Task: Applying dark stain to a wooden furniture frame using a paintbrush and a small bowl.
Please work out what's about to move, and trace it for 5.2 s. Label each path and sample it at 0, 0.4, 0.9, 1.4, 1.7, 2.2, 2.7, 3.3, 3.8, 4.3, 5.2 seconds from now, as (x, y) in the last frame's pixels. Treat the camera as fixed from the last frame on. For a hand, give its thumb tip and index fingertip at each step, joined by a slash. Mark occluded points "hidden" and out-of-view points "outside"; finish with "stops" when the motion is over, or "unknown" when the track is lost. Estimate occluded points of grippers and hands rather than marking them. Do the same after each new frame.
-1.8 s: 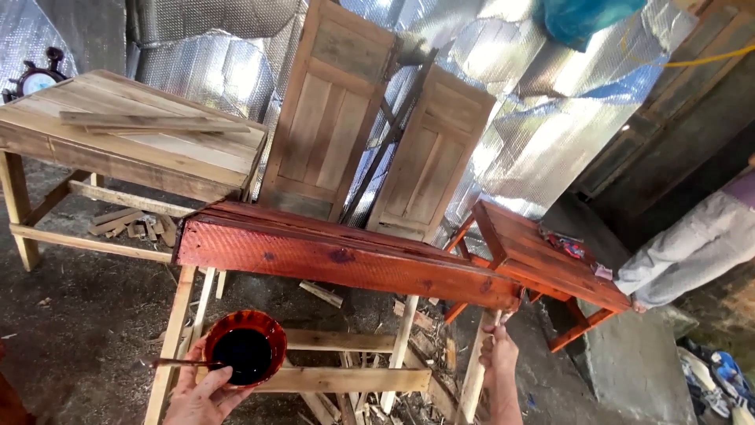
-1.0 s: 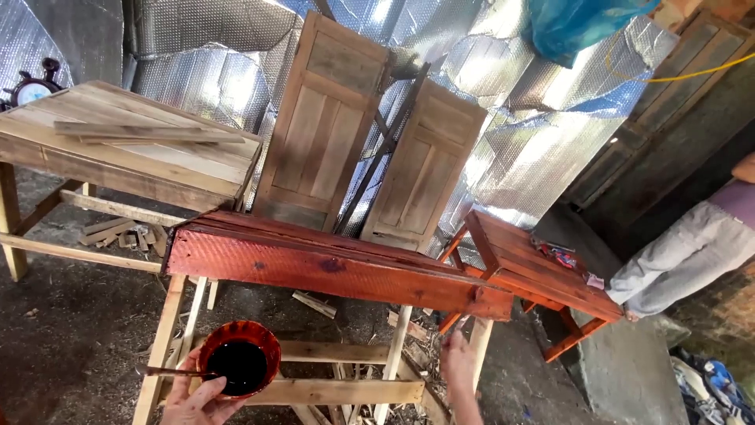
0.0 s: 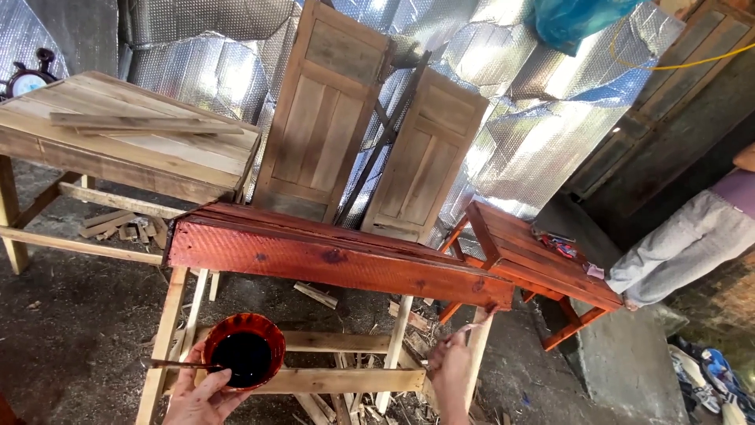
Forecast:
small red stain bowl: (244, 352) (242, 350) (231, 349) (234, 353) (241, 353) (230, 351) (226, 350) (227, 351) (224, 353) (233, 351) (237, 353)
paintbrush: (468, 328) (461, 309) (444, 309) (451, 324) (433, 311) (336, 299) (394, 306) (441, 313) (458, 318) (423, 314) (410, 317)
thin stained stirring stick: (183, 365) (183, 363) (174, 366) (177, 368) (184, 366) (174, 365) (169, 367) (173, 366) (166, 369) (178, 364) (180, 366)
left hand: (227, 369)/(204, 341) (225, 367)/(203, 341) (216, 369)/(192, 341) (222, 371)/(198, 342) (226, 371)/(204, 342) (217, 371)/(192, 340) (211, 369)/(186, 339) (215, 372)/(190, 340) (212, 372)/(187, 341) (223, 372)/(198, 343) (222, 371)/(203, 341)
right hand: (453, 334)/(444, 339) (447, 321)/(433, 327) (428, 328)/(415, 336) (445, 336)/(427, 343) (428, 323)/(417, 343) (341, 316)/(332, 335) (390, 336)/(387, 324) (444, 336)/(427, 337) (452, 335)/(445, 341) (433, 340)/(427, 347) (410, 340)/(407, 358)

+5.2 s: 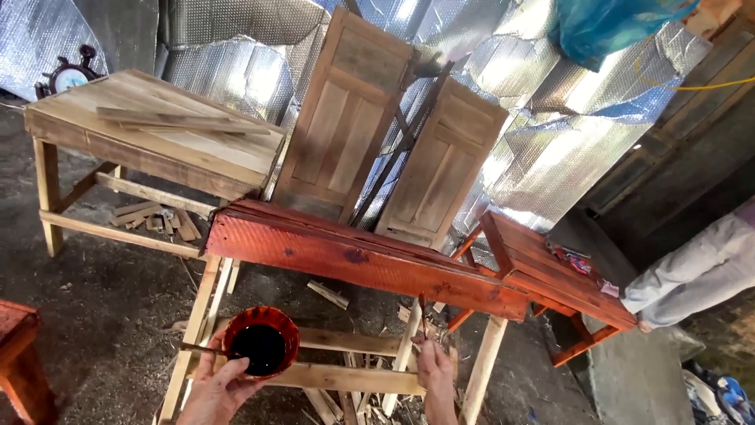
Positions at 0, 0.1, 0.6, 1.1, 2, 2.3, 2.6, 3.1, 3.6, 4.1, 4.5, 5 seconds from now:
small red stain bowl: (261, 344) (256, 345) (259, 344) (266, 345) (259, 345) (263, 343) (268, 345) (272, 344) (286, 346) (292, 352) stops
paintbrush: (425, 321) (453, 317) (460, 315) (425, 322) (427, 310) (434, 312) (505, 322) (476, 331) (422, 365) (358, 363) (339, 357) (339, 356)
thin stained stirring stick: (209, 351) (204, 353) (206, 351) (210, 348) (204, 352) (208, 348) (213, 351) (215, 347) (238, 349) (247, 353) stops
left hand: (247, 359)/(230, 329) (243, 358)/(225, 329) (246, 360)/(228, 330) (254, 360)/(234, 332) (244, 357)/(224, 331) (250, 355)/(229, 327) (253, 356)/(233, 328) (258, 356)/(241, 329) (273, 359)/(252, 336) (280, 364)/(262, 337) (278, 369)/(263, 337) (279, 373)/(261, 337)
right hand: (424, 344)/(420, 362) (443, 333)/(435, 337) (446, 329)/(436, 335) (424, 346)/(411, 354) (424, 320)/(414, 329) (433, 333)/(427, 339) (494, 329)/(481, 337) (465, 343)/(454, 351) (429, 367)/(423, 383) (370, 377)/(374, 387) (352, 371)/(362, 380) (357, 368)/(369, 379)

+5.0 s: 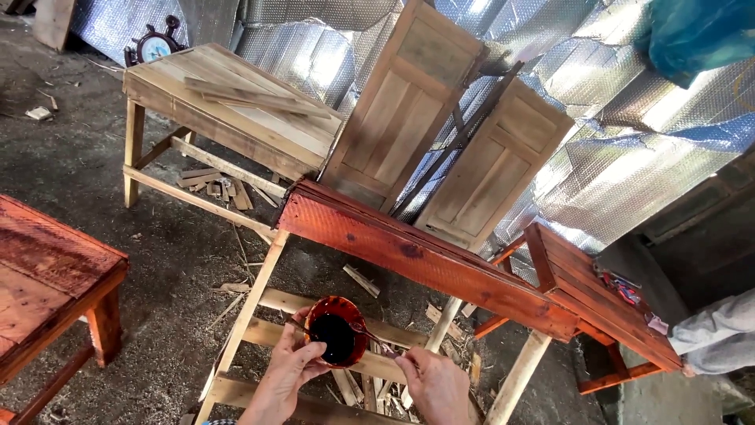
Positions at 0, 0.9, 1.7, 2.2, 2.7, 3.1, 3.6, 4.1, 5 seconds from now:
paintbrush: (380, 344) (384, 355) (555, 360) (560, 365) (570, 352) (539, 348) (521, 340) (540, 354) (512, 338)
right hand: (396, 358)/(406, 370) (403, 366)/(427, 370) (549, 375)/(534, 382) (559, 379)/(544, 385) (560, 359)/(543, 364) (528, 363)/(516, 363) (509, 358)/(493, 360) (518, 360)/(500, 366) (494, 350)/(483, 343)

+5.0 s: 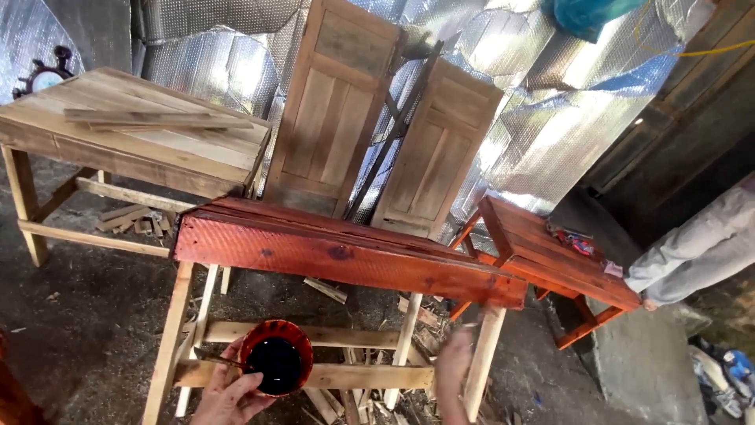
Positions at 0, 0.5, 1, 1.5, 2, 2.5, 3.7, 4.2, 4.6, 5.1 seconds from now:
small red stain bowl: (276, 358) (277, 360) (275, 360) (272, 364) (274, 365) (259, 356) (238, 360) (248, 364) (247, 359) (240, 358)
paintbrush: (472, 323) (427, 321) (481, 313) (502, 311) (407, 348) (467, 320) (451, 313) (390, 316) (382, 313) (418, 321)
thin stained stirring stick: (221, 360) (225, 362) (221, 360) (222, 366) (223, 364) (210, 360) (181, 363) (192, 364) (191, 364) (182, 362)
left hand: (262, 377)/(246, 346) (263, 374)/(246, 343) (259, 376)/(242, 345) (258, 376)/(243, 346) (259, 371)/(243, 347) (246, 381)/(226, 350) (223, 373)/(205, 348) (234, 377)/(216, 352) (233, 373)/(211, 346) (225, 374)/(205, 347)
right hand: (456, 339)/(445, 334) (430, 340)/(421, 346) (460, 333)/(451, 338) (493, 324)/(485, 331) (416, 361)/(412, 364) (454, 342)/(453, 340) (436, 324)/(430, 333) (379, 337)/(372, 342) (379, 335)/(373, 340) (403, 335)/(396, 341)

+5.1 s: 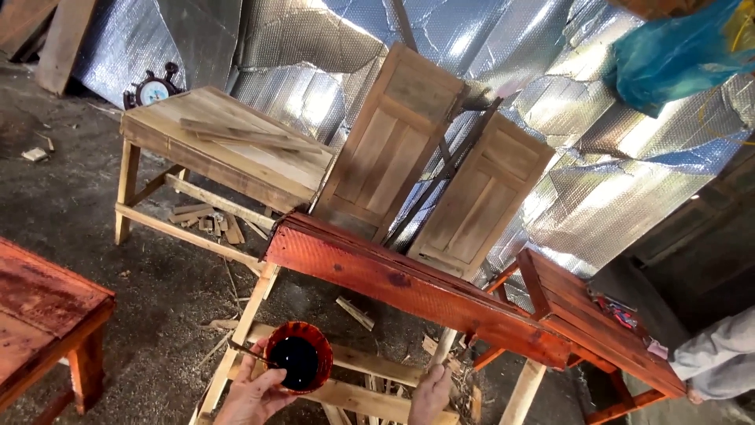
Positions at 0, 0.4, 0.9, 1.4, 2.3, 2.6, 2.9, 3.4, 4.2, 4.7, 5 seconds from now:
small red stain bowl: (297, 358) (304, 359) (301, 362) (260, 355) (168, 362) (171, 364) (163, 371) (209, 371) (306, 378) (349, 378) (344, 381)
paintbrush: (457, 354) (439, 345) (415, 322) (348, 299) (326, 264) (316, 268) (392, 301) (413, 292) (535, 350) (495, 349) (521, 354)
thin stained stirring stick: (250, 352) (258, 352) (253, 356) (205, 357) (87, 379) (88, 382) (76, 390) (129, 382) (251, 370) (305, 362) (299, 365)
left hand: (285, 370)/(268, 342) (293, 372)/(274, 344) (287, 372)/(270, 344) (244, 367)/(227, 340) (148, 385)/(126, 354) (149, 386)/(128, 354) (140, 393)/(119, 359) (187, 395)/(168, 356) (289, 392)/(277, 357) (336, 388)/(326, 359) (328, 392)/(321, 359)
right hand: (441, 366)/(432, 371) (423, 360)/(411, 368) (409, 351)/(405, 351) (356, 324)/(352, 334) (318, 290)/(309, 302) (313, 291)/(306, 302) (392, 317)/(391, 319) (419, 311)/(412, 330) (527, 367)/(521, 373) (494, 362)/(479, 379) (505, 370)/(488, 380)

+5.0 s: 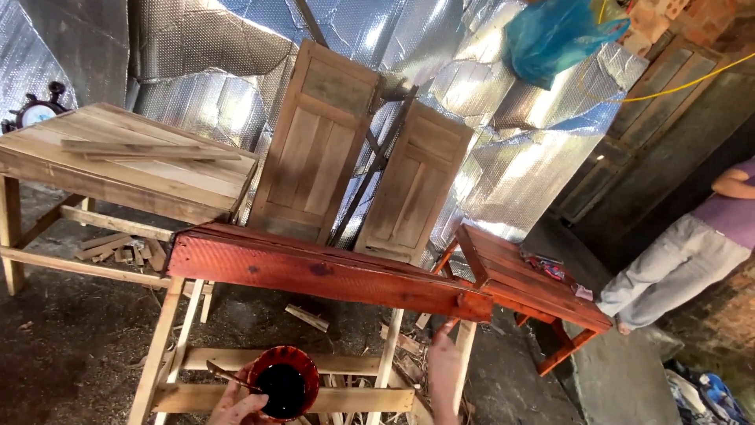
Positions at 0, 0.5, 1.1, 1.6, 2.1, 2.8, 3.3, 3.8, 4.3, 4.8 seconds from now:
small red stain bowl: (283, 382) (279, 386) (271, 387) (278, 389) (276, 386) (270, 386) (267, 383) (263, 382) (244, 382) (225, 391)
paintbrush: (453, 320) (411, 327) (464, 330) (472, 337) (475, 342) (427, 339) (409, 339) (425, 330) (416, 322) (385, 313)
thin stained stirring stick: (232, 377) (227, 379) (221, 384) (230, 386) (230, 384) (224, 385) (218, 378) (213, 379) (193, 385) (166, 394)
left hand: (266, 397)/(258, 366) (264, 398)/(254, 365) (254, 397)/(243, 368) (260, 401)/(249, 370) (259, 399)/(250, 368) (253, 399)/(243, 369) (251, 396)/(239, 367) (247, 394)/(235, 367) (227, 394)/(213, 369) (207, 403)/(194, 379)
right hand: (441, 338)/(427, 351) (419, 345)/(409, 359) (458, 342)/(454, 349) (462, 351)/(456, 355) (470, 345)/(452, 362) (421, 350)/(406, 364) (404, 357)/(393, 372) (408, 344)/(407, 349) (406, 336)/(403, 343) (381, 330)/(372, 337)

